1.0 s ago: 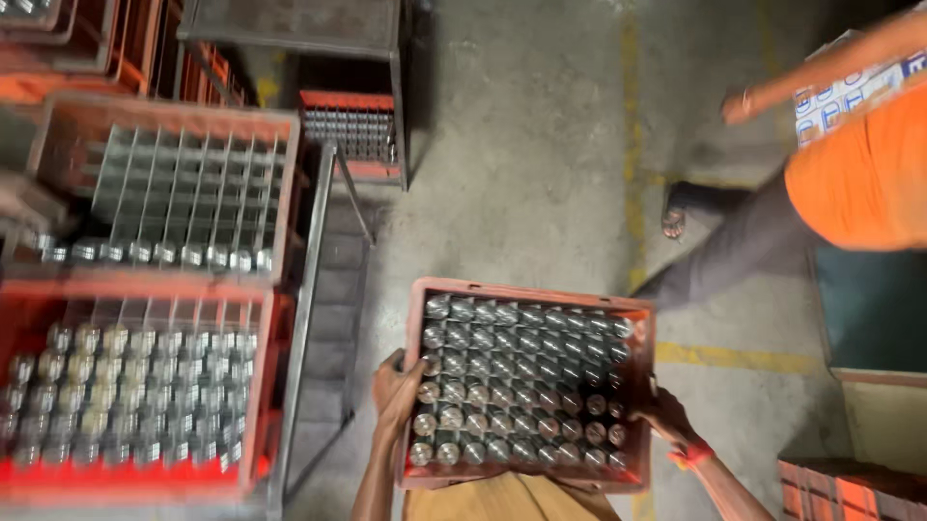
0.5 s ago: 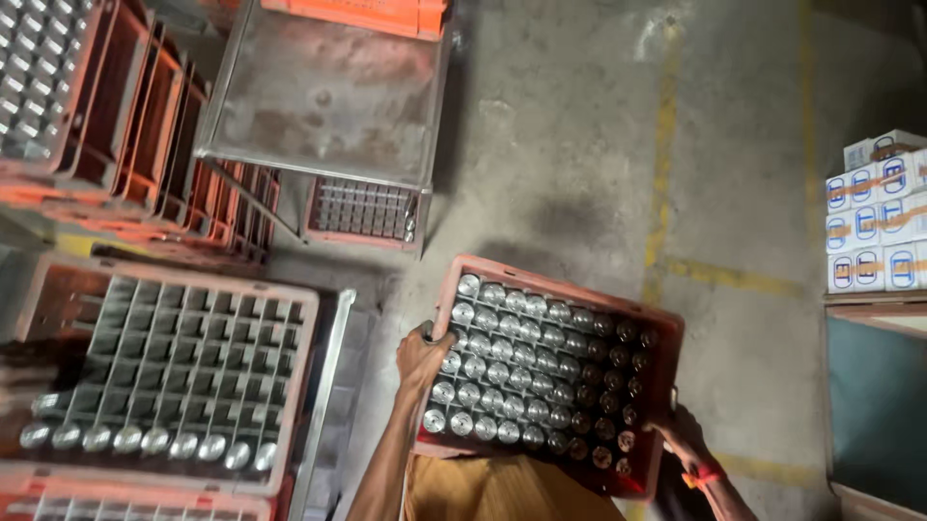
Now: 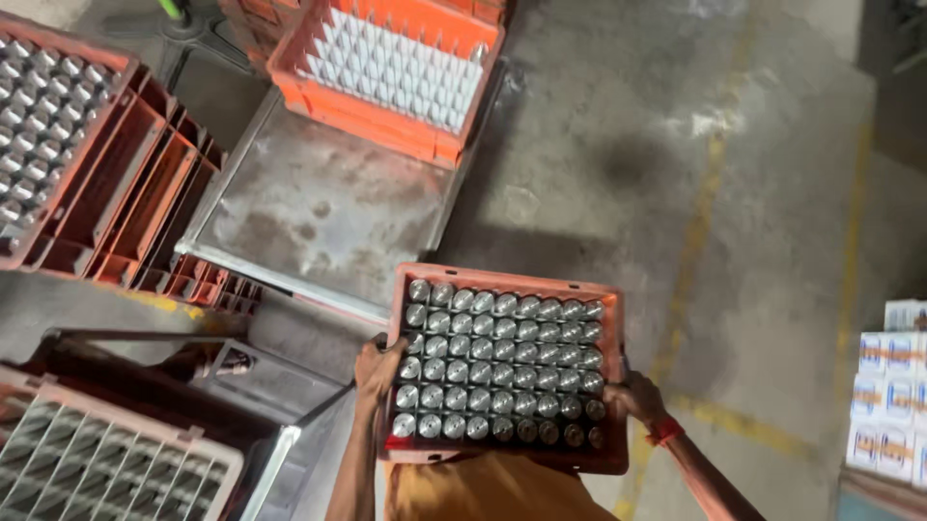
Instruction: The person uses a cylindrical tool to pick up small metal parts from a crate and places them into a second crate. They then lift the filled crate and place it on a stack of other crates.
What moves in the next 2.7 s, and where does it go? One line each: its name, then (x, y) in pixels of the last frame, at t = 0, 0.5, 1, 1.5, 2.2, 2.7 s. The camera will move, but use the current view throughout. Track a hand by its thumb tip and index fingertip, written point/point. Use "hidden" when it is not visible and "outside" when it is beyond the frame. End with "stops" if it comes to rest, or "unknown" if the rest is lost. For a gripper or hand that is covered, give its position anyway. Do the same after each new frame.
red crate full of shiny metal parts: (504, 368) (422, 261) (338, 222) (323, 236) (307, 228) (307, 228)
thin cylindrical metal tool: (626, 368) (531, 281) (448, 248) (428, 149) (401, 19) (401, 35)
left hand: (409, 334)/(389, 334) (340, 201)/(306, 197) (283, 155)/(237, 154) (258, 141)/(205, 155) (373, 212)/(350, 232) (376, 211)/(352, 233)
right hand: (594, 381)/(597, 387) (499, 303)/(504, 308) (427, 273)/(427, 280) (458, 246)/(471, 247) (396, 34)/outside (397, 58)/(372, 24)

